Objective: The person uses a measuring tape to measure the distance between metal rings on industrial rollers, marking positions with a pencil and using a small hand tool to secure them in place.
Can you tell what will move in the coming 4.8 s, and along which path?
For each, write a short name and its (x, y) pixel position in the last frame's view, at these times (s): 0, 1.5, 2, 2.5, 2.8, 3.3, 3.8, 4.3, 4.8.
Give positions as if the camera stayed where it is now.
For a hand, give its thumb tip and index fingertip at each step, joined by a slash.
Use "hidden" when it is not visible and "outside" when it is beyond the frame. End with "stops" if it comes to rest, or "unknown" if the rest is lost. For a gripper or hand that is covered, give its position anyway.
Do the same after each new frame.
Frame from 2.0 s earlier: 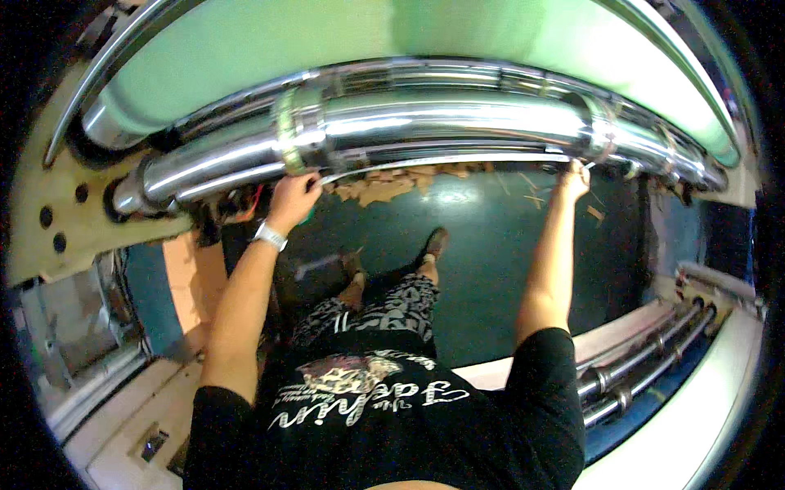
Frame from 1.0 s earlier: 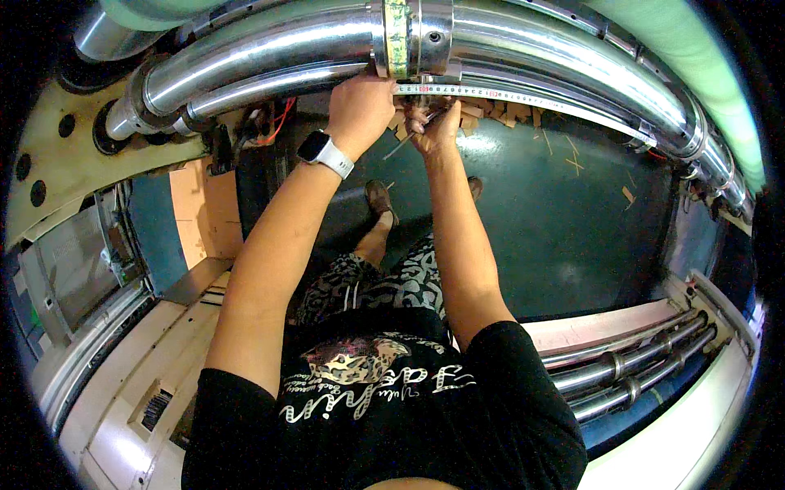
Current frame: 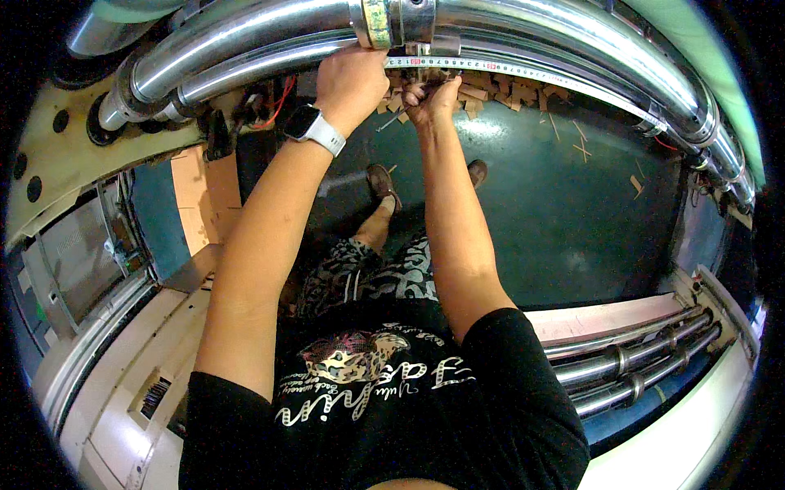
green tape measure with white blade: (478, 65) (474, 66) (475, 64) (554, 134) (341, 160) (270, 270) (266, 263) (259, 290) hidden
metal T-handle hex key: (392, 120) (395, 122) (397, 124) (470, 104) (478, 86) (482, 82) (349, 112) (361, 100) (374, 127)
left hand: (384, 61)/(380, 60) (383, 60)/(382, 59) (382, 61)/(379, 60) (414, 149)/(390, 132) (329, 172)/(304, 157) (283, 227)/(267, 226) (272, 223)/(263, 221) (257, 255)/(250, 258) (280, 127)/(255, 90)
right hand: (461, 75)/(424, 67) (463, 73)/(426, 66) (457, 72)/(425, 67) (475, 117)/(478, 113) (484, 91)/(481, 86) (494, 90)/(479, 80) (407, 80)/(389, 81) (411, 72)/(399, 65) (409, 81)/(396, 84)

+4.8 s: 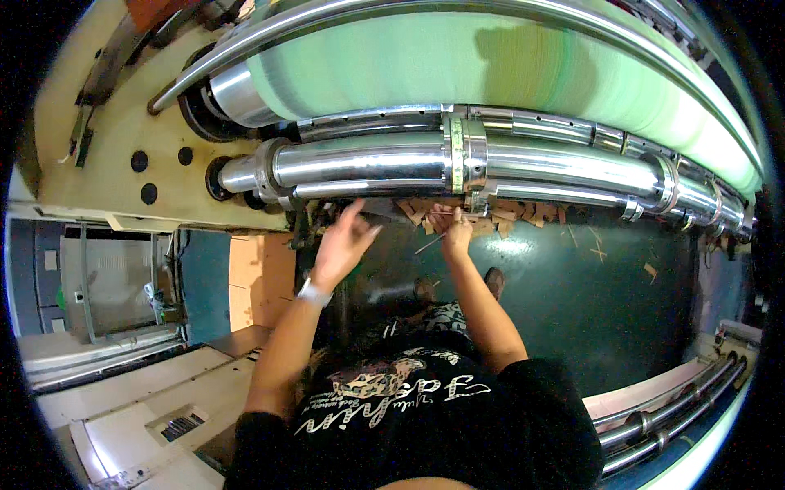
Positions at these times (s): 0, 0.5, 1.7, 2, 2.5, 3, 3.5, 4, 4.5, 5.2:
green tape measure with white blade: hidden hidden hidden hidden hidden hidden hidden (665, 287) (718, 307) (730, 317)
metal T-handle hex key: (430, 243) (495, 270) (528, 190) (529, 179) (506, 188) (492, 183) (616, 349) (667, 399) hidden hidden
large steel ring with yellow-green band: (465, 154) (474, 153) (488, 157) (488, 157) (484, 153) (490, 154) (490, 154) hidden hidden hidden
left hand: (380, 233)/(364, 205) (456, 189)/(456, 121) (470, 183)/(469, 113) (471, 184)/(469, 114) (471, 184)/(467, 115) (470, 263)/(469, 245) (575, 288)/(569, 276) (672, 309)/(667, 302) (716, 330)/(714, 325) (726, 337)/(722, 337)
right hand: (456, 208)/(447, 210) (492, 252)/(482, 260) (534, 197)/(538, 198) (532, 183)/(529, 177) (515, 201)/(515, 194) (499, 198)/(499, 193) (614, 340)/(612, 336) (676, 397)/(677, 396) (696, 426)/(695, 430) (702, 427)/(700, 431)

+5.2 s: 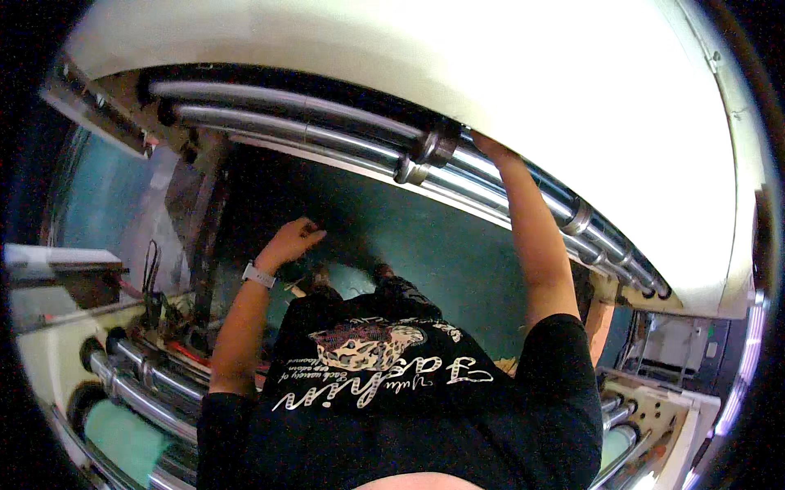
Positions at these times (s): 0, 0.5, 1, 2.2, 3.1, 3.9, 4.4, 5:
green tape measure with white blade: (292, 269) (273, 251) (284, 253) (430, 237) (495, 190) (496, 180) (503, 180) (508, 180)
metal T-handle hex key: hidden hidden hidden (450, 251) (559, 255) (564, 256) stops
dark steel roller ring: (435, 142) (435, 142) (435, 142) (435, 142) (435, 142) (443, 157) (463, 164) (471, 165)
left hand: (323, 237)/(314, 230) (305, 231)/(297, 227) (316, 231)/(307, 231) (437, 258)/(435, 208) (410, 170)/(415, 140) (428, 167)/(443, 128) (447, 174)/(463, 137) (455, 176)/(476, 136)
right hand: (477, 111)/(478, 103) (466, 105)/(470, 96) (465, 113)/(469, 105) (442, 244)/(438, 228) (580, 228)/(581, 229) (584, 228)/(584, 228) stops

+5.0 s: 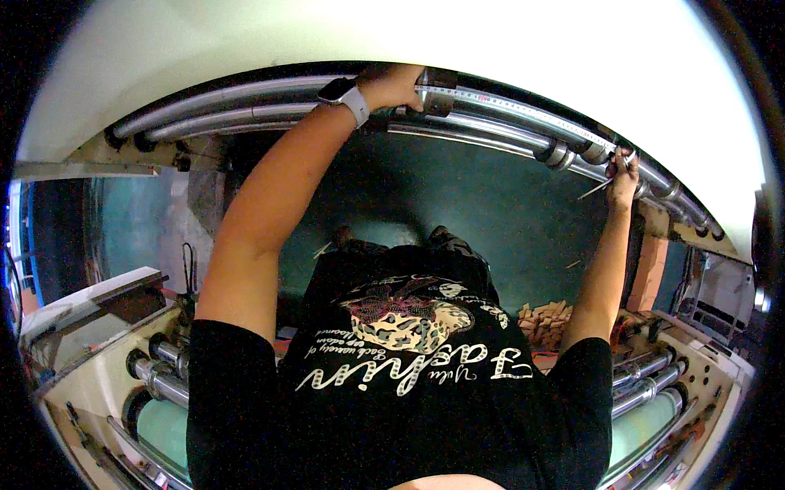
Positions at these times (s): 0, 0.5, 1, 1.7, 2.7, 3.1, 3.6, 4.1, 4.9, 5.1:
green tape measure with white blade: (497, 102) (498, 101) (501, 105) (501, 103) (499, 103) (484, 106) (480, 105) (481, 104) (498, 109) (493, 111)
left hand: (421, 111)/(434, 57) (427, 111)/(436, 63) (428, 114)/(438, 59) (431, 110)/(436, 63) (431, 109)/(439, 60) (410, 96)/(403, 86) (416, 91)/(410, 91) (414, 91)/(408, 93) (405, 89)/(401, 92) (407, 90)/(403, 94)

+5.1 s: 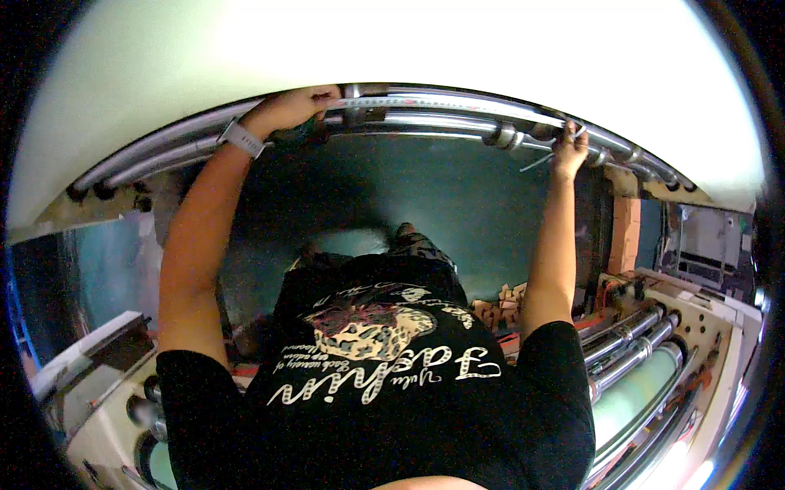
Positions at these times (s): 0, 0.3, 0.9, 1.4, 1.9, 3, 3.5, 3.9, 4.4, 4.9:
green tape measure with white blade: (429, 104) (423, 102) (422, 100) (423, 100) (419, 101) (447, 99) (448, 100) (420, 98) stops
left hand: (337, 100)/(334, 105) (338, 103)/(338, 104) (336, 102)/(335, 106) (344, 101)/(338, 104) (348, 98)/(340, 102) (360, 121)/(355, 73) (361, 120)/(353, 74) (340, 102)/(330, 94) (345, 100)/(338, 102) (345, 101)/(338, 102)

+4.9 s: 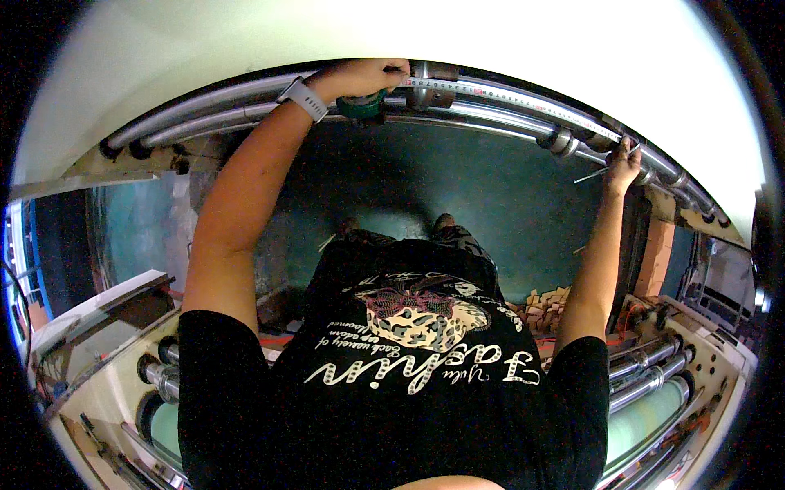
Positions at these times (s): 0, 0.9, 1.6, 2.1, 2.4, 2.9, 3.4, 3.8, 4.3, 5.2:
green tape measure with white blade: (482, 91) (494, 97) (491, 92) (489, 92) (488, 91) (487, 90) (487, 93) (485, 91) (486, 92) (509, 98)
left hand: (409, 83)/(401, 83) (402, 84)/(396, 81) (412, 81)/(408, 80) (412, 80)/(404, 80) (412, 79)/(403, 80) (404, 79)/(395, 80) (400, 81)/(392, 83) (399, 80)/(391, 82) (411, 80)/(398, 83) (426, 102)/(422, 53)

